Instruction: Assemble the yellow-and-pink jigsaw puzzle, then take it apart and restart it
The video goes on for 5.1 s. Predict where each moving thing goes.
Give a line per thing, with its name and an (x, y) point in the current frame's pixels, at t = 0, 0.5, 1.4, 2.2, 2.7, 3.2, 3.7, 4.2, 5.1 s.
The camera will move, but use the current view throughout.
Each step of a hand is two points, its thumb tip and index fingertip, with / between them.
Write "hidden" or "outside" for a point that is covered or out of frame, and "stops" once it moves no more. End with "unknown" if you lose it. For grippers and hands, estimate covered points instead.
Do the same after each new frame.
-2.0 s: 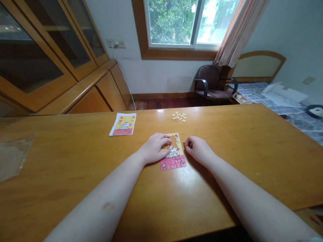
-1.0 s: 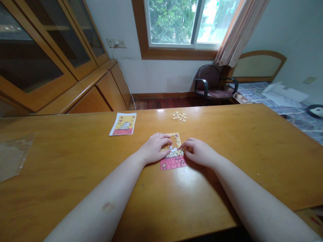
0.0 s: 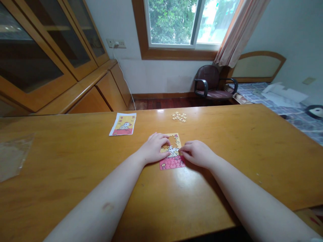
right hand: (182, 153)/(180, 155) (181, 154)/(178, 154) (180, 152)/(178, 152) (178, 152)/(178, 152) (178, 153)/(178, 152) (179, 151)/(179, 151) (178, 152)/(177, 149) (179, 150)/(177, 147) (184, 124)/(185, 117)

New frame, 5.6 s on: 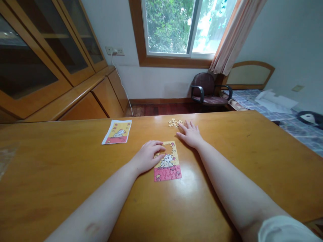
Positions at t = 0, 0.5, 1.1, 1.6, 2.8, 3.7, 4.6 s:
bunch of loose yellow puzzle pieces: (176, 124) (177, 123) (176, 124) (176, 124) (179, 131) (182, 139) (184, 139)
right hand: (177, 133)/(179, 124) (182, 127)/(182, 124) (180, 127)/(179, 126) (174, 129)/(174, 120) (180, 137)/(177, 128) (170, 125)/(171, 117) (190, 128)/(188, 127)

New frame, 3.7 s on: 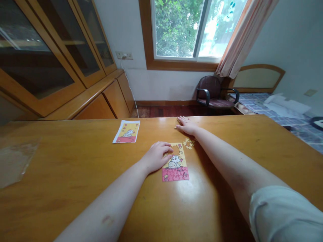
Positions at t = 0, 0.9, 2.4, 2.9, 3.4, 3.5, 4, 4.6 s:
left hand: (172, 156)/(173, 153) (171, 155)/(173, 153) (170, 155)/(172, 153) (169, 154)/(172, 152) (171, 175)/(177, 151) (171, 175)/(177, 151) (168, 162)/(173, 148) (171, 157)/(173, 146)
right hand: (175, 127)/(176, 119) (196, 131)/(194, 130) (188, 154)/(183, 147) (195, 142)/(192, 136) (199, 143)/(195, 140) (197, 145)/(194, 145) (195, 150)/(193, 148) (199, 151)/(195, 151)

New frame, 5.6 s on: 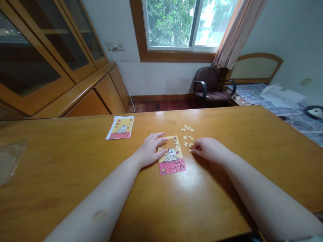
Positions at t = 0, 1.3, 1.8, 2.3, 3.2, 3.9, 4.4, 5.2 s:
small yellow puzzle piece: (190, 145) (189, 145) (188, 149) (186, 155) (177, 155) (177, 157) (173, 156) (170, 154)
left hand: (167, 150)/(168, 140) (166, 148)/(168, 141) (165, 147)/(167, 141) (164, 147)/(167, 141) (165, 148)/(168, 143) (157, 147)/(164, 139) (166, 155)/(170, 147) (168, 157)/(170, 147)
right hand: (192, 151)/(197, 152) (191, 146)/(192, 147) (189, 151)/(191, 151) (189, 156)/(189, 156) (179, 157)/(177, 157) (178, 162)/(177, 162) (178, 168)/(173, 159) (177, 169)/(172, 157)

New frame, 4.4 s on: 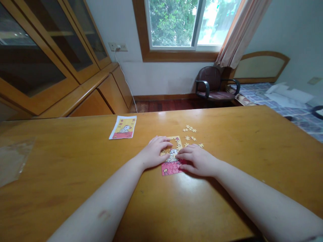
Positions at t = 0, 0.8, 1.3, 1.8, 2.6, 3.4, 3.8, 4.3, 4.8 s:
small yellow puzzle piece: (176, 157) (173, 154) (170, 152) (168, 151) (167, 150) stops
left hand: (169, 155)/(173, 147) (170, 157)/(173, 147) (170, 157)/(170, 151) (169, 154)/(169, 151) (167, 152)/(169, 151) (160, 146)/(165, 153) (160, 147)/(165, 153) stops
right hand: (180, 168)/(176, 160) (180, 169)/(175, 157) (179, 171)/(173, 155) (177, 170)/(172, 155) (176, 168)/(171, 153) (176, 169)/(172, 152) (176, 169)/(171, 152) (176, 170)/(171, 151) (182, 156)/(180, 142)

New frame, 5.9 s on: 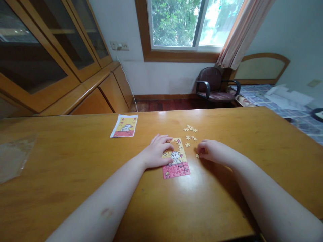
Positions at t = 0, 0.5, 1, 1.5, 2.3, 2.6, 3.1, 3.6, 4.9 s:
small yellow puzzle piece: (197, 156) (197, 160) (196, 161) (195, 161) (176, 157) (179, 157) (177, 156) (175, 154) (173, 150)
left hand: (172, 161)/(173, 152) (171, 154)/(173, 147) (171, 153)/(173, 146) (171, 153)/(173, 146) (171, 154)/(173, 148) (171, 157)/(173, 150) (171, 156)/(171, 152) (172, 158)/(172, 159) (171, 153)/(170, 153)
right hand: (202, 156)/(199, 156) (202, 161)/(200, 162) (200, 164)/(199, 164) (200, 163)/(198, 162) (178, 158)/(177, 158) (181, 158)/(184, 163) (180, 158)/(179, 161) (179, 160)/(176, 159) (177, 160)/(174, 153)

